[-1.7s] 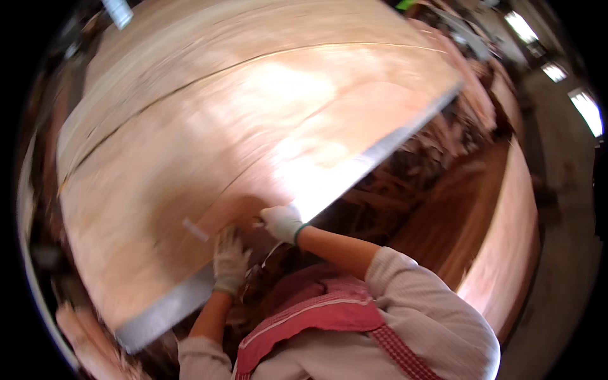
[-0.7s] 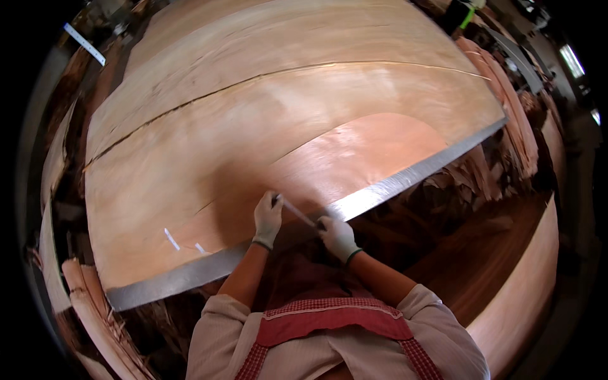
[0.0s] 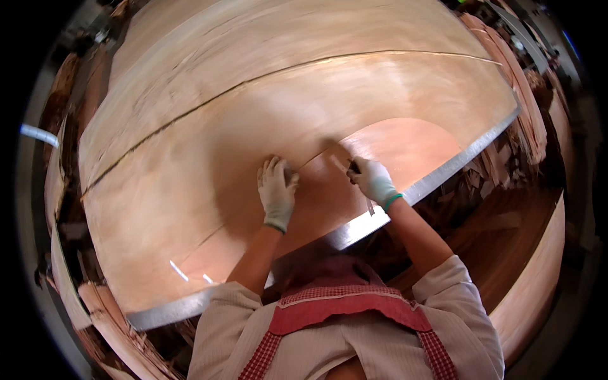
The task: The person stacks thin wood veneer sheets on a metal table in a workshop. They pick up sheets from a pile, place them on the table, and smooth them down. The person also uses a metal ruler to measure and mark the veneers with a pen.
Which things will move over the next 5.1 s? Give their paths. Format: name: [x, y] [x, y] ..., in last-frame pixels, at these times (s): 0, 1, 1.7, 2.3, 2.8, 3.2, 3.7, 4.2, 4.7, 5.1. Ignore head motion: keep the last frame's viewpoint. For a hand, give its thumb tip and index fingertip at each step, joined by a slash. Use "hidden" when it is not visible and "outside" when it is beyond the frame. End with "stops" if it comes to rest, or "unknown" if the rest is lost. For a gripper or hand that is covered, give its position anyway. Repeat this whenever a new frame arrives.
small black knife: [353, 167] [410, 160] [420, 144] [444, 146] [460, 152] [474, 137] [445, 154] [456, 153] [425, 140] [418, 128]
white tape strip: [340, 165] [409, 142] [421, 133] [443, 130] [460, 132] [475, 108] [447, 143] [458, 160] [426, 134] [422, 129]
left hand: [298, 176]/[284, 159] [394, 125]/[394, 110] [394, 123]/[396, 114] [420, 131]/[421, 122] [411, 130]/[412, 128] [402, 123]/[402, 112] [426, 141]/[434, 132] [444, 157]/[445, 144] [401, 136]/[403, 131] [400, 128]/[404, 120]
right hand: [351, 175]/[353, 172] [406, 157]/[406, 158] [419, 149]/[419, 150] [442, 140]/[438, 141] [452, 150]/[450, 157] [465, 137]/[463, 139] [437, 148]/[436, 150] [454, 151]/[458, 149] [418, 138]/[420, 142] [414, 132]/[416, 131]

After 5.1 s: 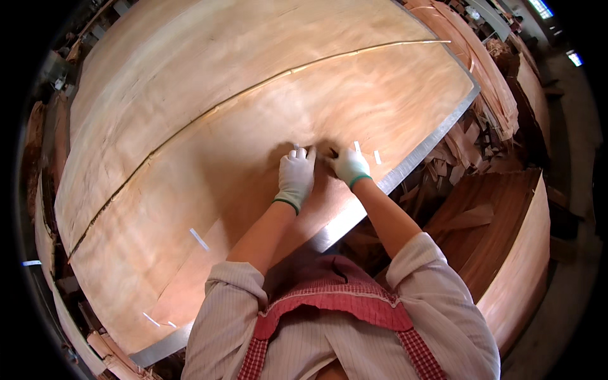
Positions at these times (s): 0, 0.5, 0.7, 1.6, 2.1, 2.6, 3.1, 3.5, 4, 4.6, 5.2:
small black knife: [333, 154] [324, 230] [327, 226] [361, 208] [505, 244] [483, 230] [484, 248] [493, 211] [510, 142] [517, 131] [534, 157]
long narrow veneer offcut: hidden [319, 220] [309, 224] [317, 240] [395, 237] [423, 265] hidden hidden hidden hidden hidden
left hand: [307, 163]/[311, 151] [272, 267]/[271, 257] [269, 262]/[269, 259] [266, 271]/[264, 263] [252, 271]/[253, 264] [353, 247]/[357, 240] [499, 211]/[497, 210] [509, 185]/[508, 179] [517, 132]/[511, 122] [516, 122]/[510, 111] [527, 156]/[526, 150]
right hand: [327, 161]/[332, 156] [323, 228]/[318, 233] [323, 226]/[318, 230] [371, 188]/[368, 194] [504, 236]/[501, 234] [478, 233]/[485, 221] [483, 244]/[481, 244] [492, 205]/[492, 208] [507, 138]/[511, 136] [516, 131]/[517, 130] [532, 152]/[531, 150]

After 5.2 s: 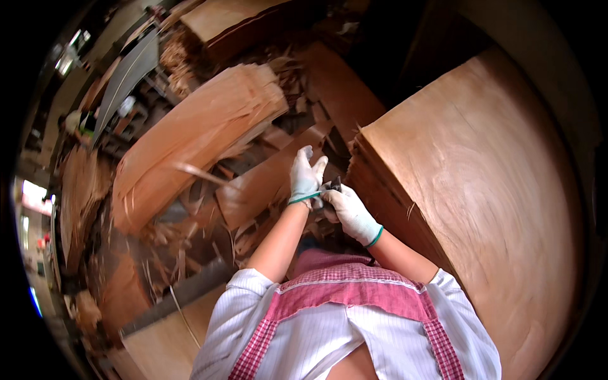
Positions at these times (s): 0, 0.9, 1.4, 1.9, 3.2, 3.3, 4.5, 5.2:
small black knife: [333, 186] [368, 171] [410, 190] [431, 183] [439, 179] [443, 177] [475, 165] [481, 164]
bunch of large veneer sheets: [489, 195] [489, 195] [489, 195] [506, 206] [508, 206] [509, 207] [525, 210] [528, 207]
dark worn wooden board: hidden hidden hidden hidden [395, 161] [395, 161] [411, 149] [409, 130]
left hand: [324, 158]/[309, 148] [361, 120]/[362, 125] [375, 142]/[375, 126] [376, 112]/[380, 105] [362, 137]/[358, 134] [360, 142]/[355, 139] [365, 147]/[361, 143] [410, 203]/[417, 194]
right hand: [323, 198]/[319, 200] [362, 172]/[361, 167] [400, 201]/[416, 184] [424, 188]/[435, 181] [430, 181]/[444, 180] [434, 181]/[447, 179] [465, 164]/[480, 164] [473, 158]/[487, 161]

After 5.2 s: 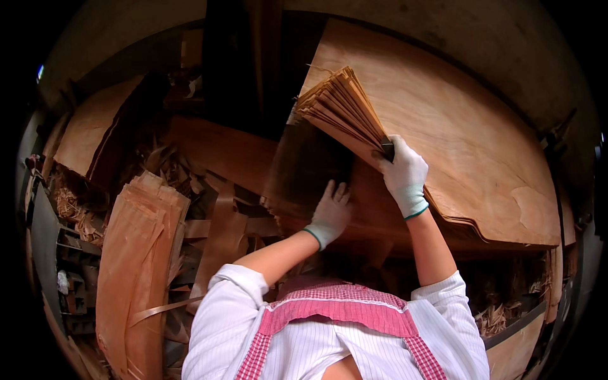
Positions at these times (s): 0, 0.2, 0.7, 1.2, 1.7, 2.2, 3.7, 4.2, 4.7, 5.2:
small black knife: [387, 150] [383, 155] [361, 227] [300, 251] [235, 248] [258, 168] [368, 207] [387, 279] hidden hidden
bunch of large veneer sheets: [442, 133] [441, 133] [417, 134] stops
dark worn wooden board: [304, 157] [286, 146] [282, 124] [243, 150] [204, 211] [207, 170] [343, 127] [334, 136] [344, 124] [344, 124]
left hand: [348, 214]/[347, 202] [314, 203]/[316, 189] [261, 167]/[262, 177] [189, 187]/[192, 194] [148, 337]/[153, 343] [154, 293]/[159, 300] [304, 174]/[299, 158] [353, 147]/[346, 126] unknown
right hand: [377, 151]/[390, 144] [374, 156]/[385, 147] [347, 231]/[342, 229] [290, 256]/[291, 260] [220, 250]/[218, 249] [245, 171]/[246, 172] [367, 212]/[363, 197] [382, 275]/[379, 273] [373, 265]/[374, 263] [425, 308]/[422, 309]

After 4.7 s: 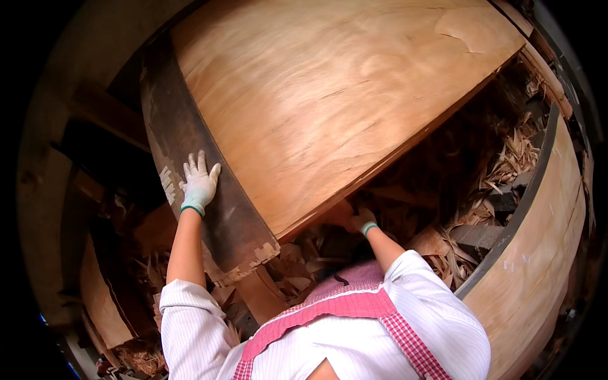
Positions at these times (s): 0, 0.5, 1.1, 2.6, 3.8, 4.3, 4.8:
small black knife: hidden hidden [473, 197] [549, 106] [563, 135] [562, 129] [563, 129]
right hand: [355, 214]/[357, 209] [439, 211]/[437, 213] [474, 191]/[465, 194] [548, 102]/[545, 103] [563, 133]/[563, 137] [561, 128]/[563, 131] [564, 129]/[562, 129]

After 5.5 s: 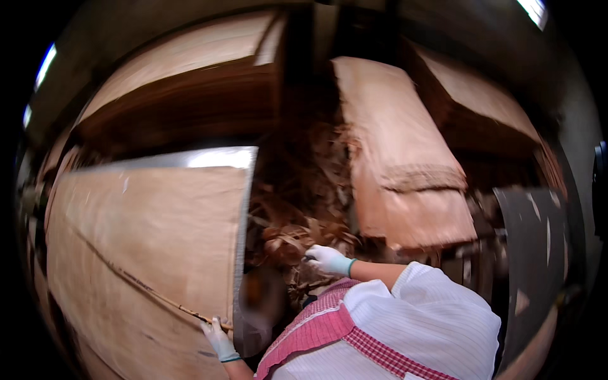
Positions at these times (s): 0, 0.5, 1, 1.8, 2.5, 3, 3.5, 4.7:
small black knife: [310, 257] [431, 195] [421, 181] [406, 163] [454, 221] hidden hidden [429, 270]
long thin veneer sheet: [389, 119] [389, 119] [394, 120] [393, 125] [406, 130] [415, 177] [420, 214] outside
left hand: [216, 320]/[208, 315] [244, 308]/[234, 301] [288, 356]/[281, 353] [364, 205]/[362, 203] [392, 173]/[390, 179] [399, 113]/[404, 130] [411, 115]/[414, 119] unknown
right hand: [310, 263]/[307, 259] [422, 198]/[422, 198] [397, 168]/[404, 158] [403, 167]/[405, 169] [458, 223]/[459, 216] unknown

